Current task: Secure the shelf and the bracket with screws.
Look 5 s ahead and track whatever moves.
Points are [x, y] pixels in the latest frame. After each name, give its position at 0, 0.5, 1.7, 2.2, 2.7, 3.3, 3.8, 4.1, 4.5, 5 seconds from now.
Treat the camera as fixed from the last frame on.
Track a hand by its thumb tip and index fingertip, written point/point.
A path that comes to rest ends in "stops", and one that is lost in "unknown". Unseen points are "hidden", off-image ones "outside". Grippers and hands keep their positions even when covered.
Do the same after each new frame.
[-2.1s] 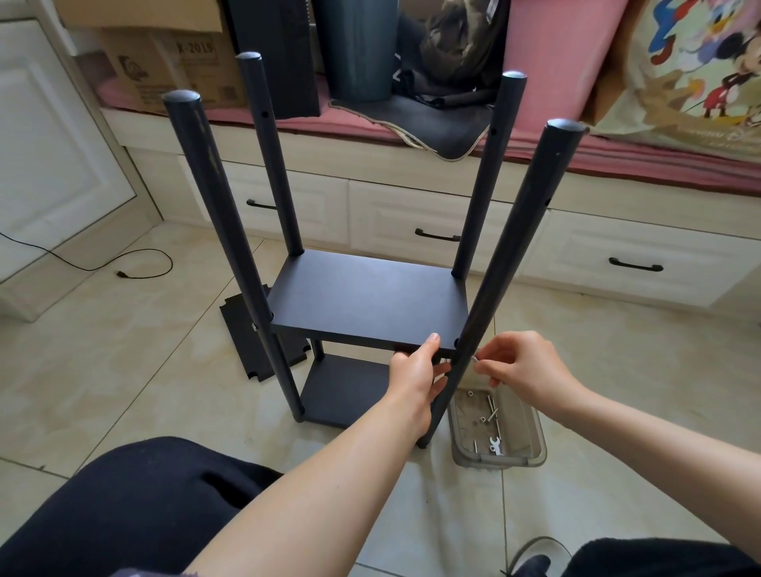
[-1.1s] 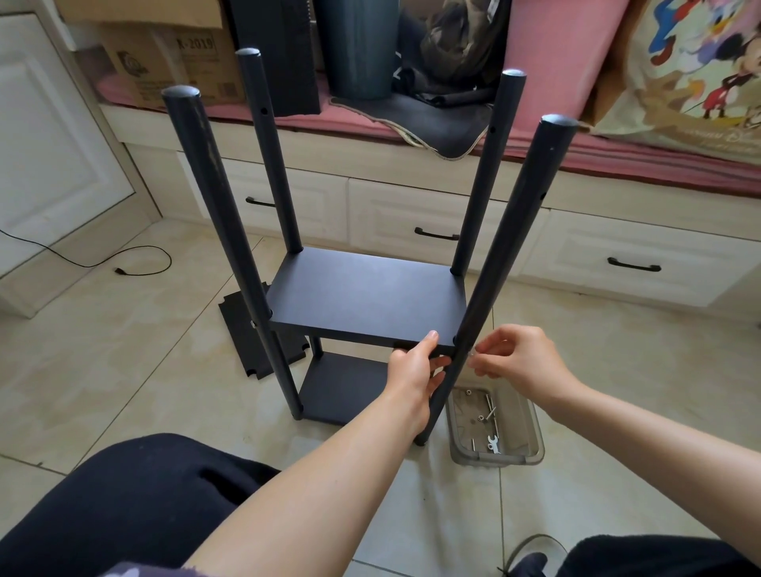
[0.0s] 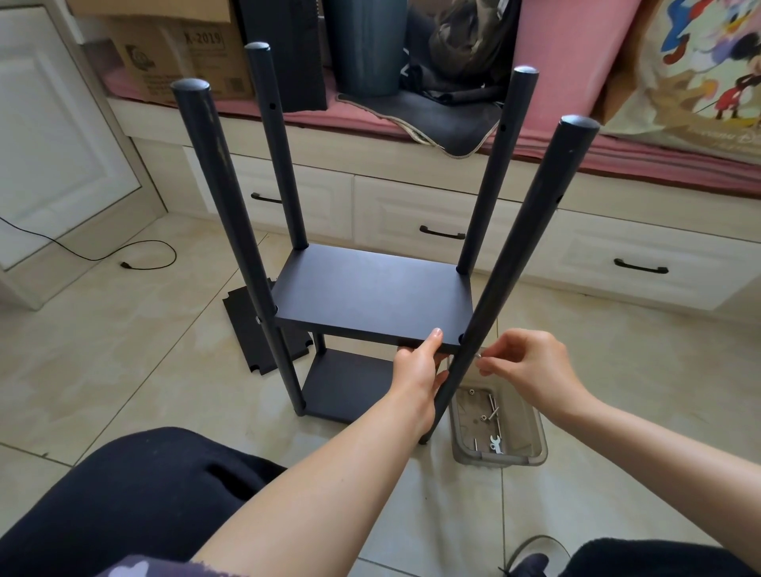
left hand: [437, 330]/[435, 336] [437, 327]/[432, 337] [438, 330]/[435, 338] [442, 332]/[441, 331] [442, 334]/[440, 333] [431, 342]/[417, 367] [457, 358]/[449, 315] [457, 353]/[451, 319] [460, 350]/[431, 296] [457, 356]/[433, 308]
right hand: [478, 365]/[485, 364] [489, 372]/[495, 372] [480, 359]/[473, 334] [479, 357]/[473, 338] [475, 353]/[472, 335] [465, 359]/[450, 316] [458, 362]/[462, 302] [463, 357]/[454, 312] [462, 329]/[448, 336] [503, 354]/[495, 361]

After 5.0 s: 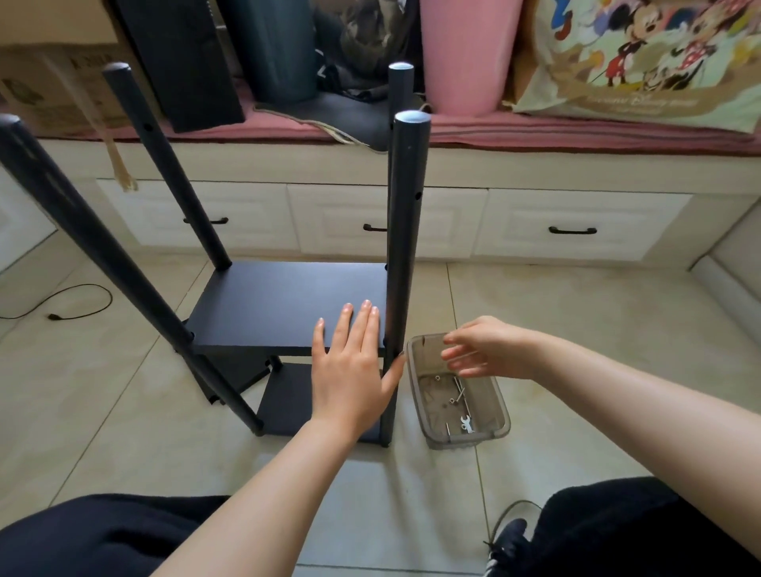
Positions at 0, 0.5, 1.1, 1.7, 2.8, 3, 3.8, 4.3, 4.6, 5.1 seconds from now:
dark four-post shelf rack: [295, 306] [298, 306] [318, 304] [314, 303] [220, 287] [176, 283] [122, 404] [117, 439] [121, 436] [124, 427]
silver screw: hidden hidden [397, 354] [400, 351] hidden hidden [118, 405] [121, 459] stops
small metal nut: hidden hidden hidden [442, 377] hidden hidden hidden [195, 376] [189, 381] [180, 390]
left hand: [401, 350]/[371, 307] [398, 351]/[371, 320] [396, 349]/[372, 320] [401, 348]/[374, 326] [324, 285]/[307, 277] [245, 280]/[236, 282] [120, 409]/[129, 410] [115, 461]/[133, 459] [128, 455]/[133, 473] [133, 453]/[103, 375]
right hand: [447, 338]/[442, 347] [460, 410]/[458, 414] [456, 382]/[453, 387] [446, 382]/[445, 383] [339, 296]/[336, 307] [285, 292]/[284, 305] [175, 344]/[180, 352] [181, 381]/[187, 388] [185, 376]/[192, 383] [186, 368]/[199, 377]

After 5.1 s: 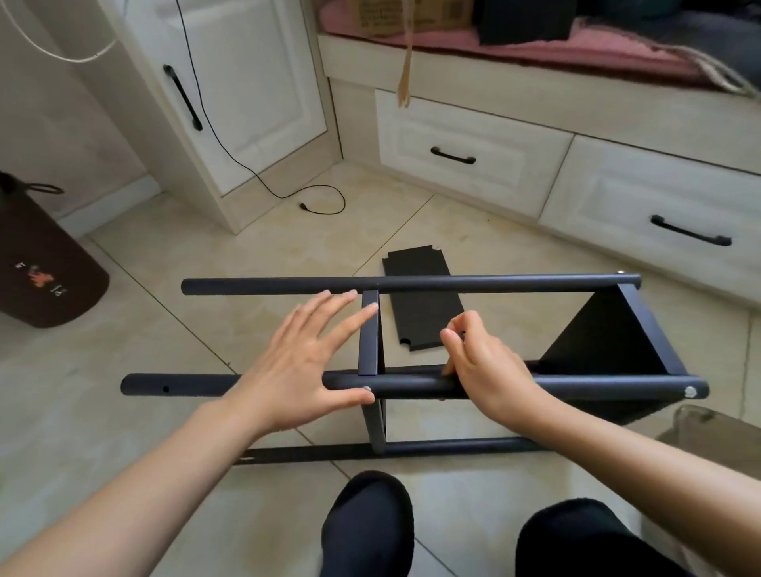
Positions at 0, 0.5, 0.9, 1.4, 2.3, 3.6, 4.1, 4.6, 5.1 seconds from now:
silver screw: [367, 389] [365, 400] [363, 402] [362, 423] stops
small metal nut: [425, 345] [409, 347] hidden hidden hidden hidden hidden hidden hidden
left hand: [376, 394]/[374, 299] [375, 395]/[379, 323] [376, 397]/[378, 327] [373, 416]/[375, 341] stops
right hand: [443, 326]/[447, 341] [405, 340]/[408, 355] [379, 371]/[375, 374] [369, 394]/[376, 394] [367, 396]/[383, 400] stops

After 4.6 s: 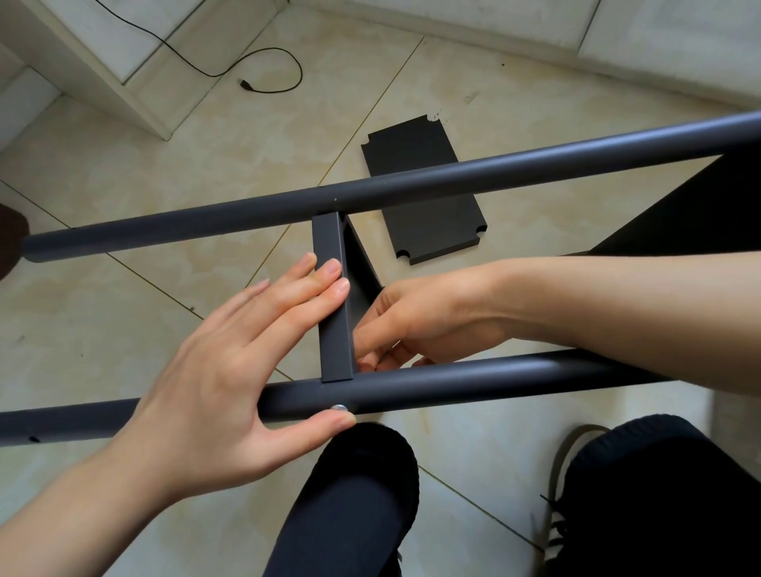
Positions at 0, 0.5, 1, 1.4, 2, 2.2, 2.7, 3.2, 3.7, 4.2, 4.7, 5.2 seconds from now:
dark four-post shelf rack: [337, 324] [336, 323] [336, 323] [336, 324] [336, 324] [336, 326] [339, 340] [336, 357] [341, 340] [343, 319] [350, 307] [357, 292]
silver screw: [340, 408] [339, 409] [338, 408] [339, 409] [339, 408] [336, 411] [331, 428] [308, 437] stops
left hand: [351, 405]/[341, 281] [351, 405]/[341, 280] [351, 405]/[342, 281] [351, 403]/[340, 278] [352, 405]/[341, 281] [352, 407]/[341, 282] [352, 411]/[343, 276] [299, 431]/[303, 385] [257, 400]/[274, 382] [259, 382]/[270, 371] [261, 373]/[272, 354] [255, 347]/[254, 319]
right hand: [342, 361]/[365, 375] [348, 362]/[370, 371] [344, 360]/[366, 378] [350, 364]/[364, 378] [349, 363]/[364, 380] [346, 361]/[354, 380] [376, 377]/[369, 392] [387, 380]/[392, 371] [398, 375]/[389, 357] [369, 171]/[356, 147] [371, 174]/[357, 153] [398, 146]/[383, 133]

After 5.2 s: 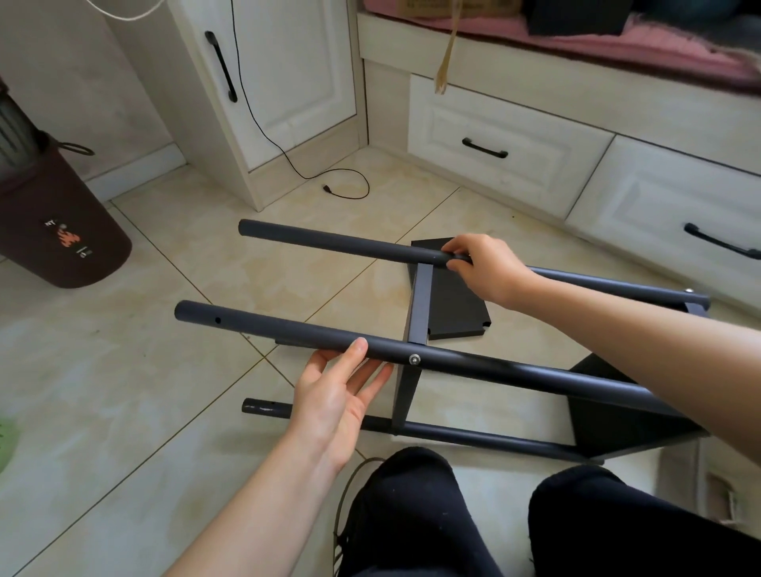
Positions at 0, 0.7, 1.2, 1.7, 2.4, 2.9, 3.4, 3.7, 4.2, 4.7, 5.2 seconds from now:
dark four-post shelf rack: [417, 333] [505, 230] [681, 233] outside outside [746, 329] outside outside [759, 327] outside outside
left hand: [365, 346]/[357, 334] [470, 169]/[458, 160] [630, 151]/[634, 127] [709, 258]/[733, 234] [630, 333]/[639, 299] [745, 442]/[741, 398] [714, 442]/outside [718, 440]/outside [745, 459]/outside outside outside
right hand: [454, 258]/[444, 249] [595, 189]/[596, 184] outside outside outside outside outside outside outside outside outside

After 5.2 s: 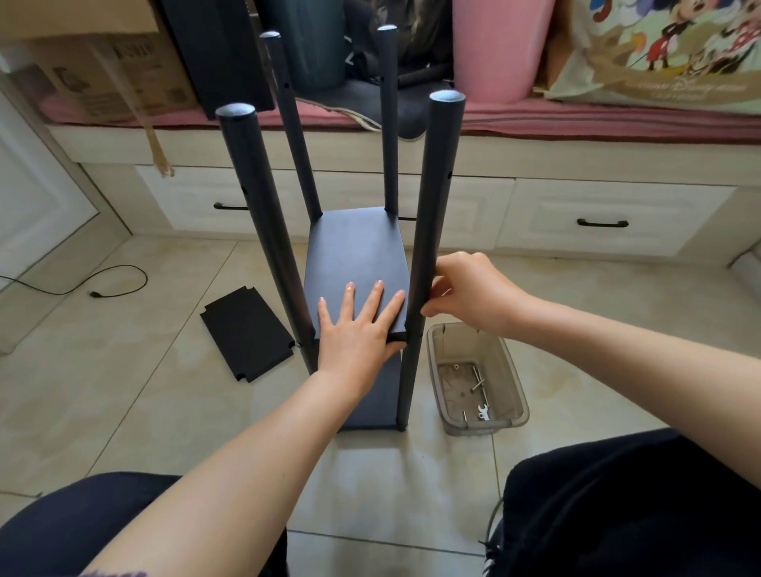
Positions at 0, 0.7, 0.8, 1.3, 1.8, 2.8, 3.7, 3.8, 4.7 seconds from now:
silver screw: hidden hidden hidden hidden hidden [452, 326] [436, 340] [434, 340] [430, 338]
left hand: [406, 338]/[397, 284] [421, 334]/[393, 292] [419, 337]/[391, 298] [413, 336]/[387, 299] [413, 335]/[388, 301] [418, 333]/[395, 287] stops
right hand: [426, 308]/[412, 290] [453, 317]/[455, 314] [473, 333]/[477, 337] [481, 377]/[472, 378] [473, 377]/[468, 373] [459, 333]/[453, 332] [436, 348]/[445, 356] [434, 348]/[443, 356] [430, 342]/[437, 349]

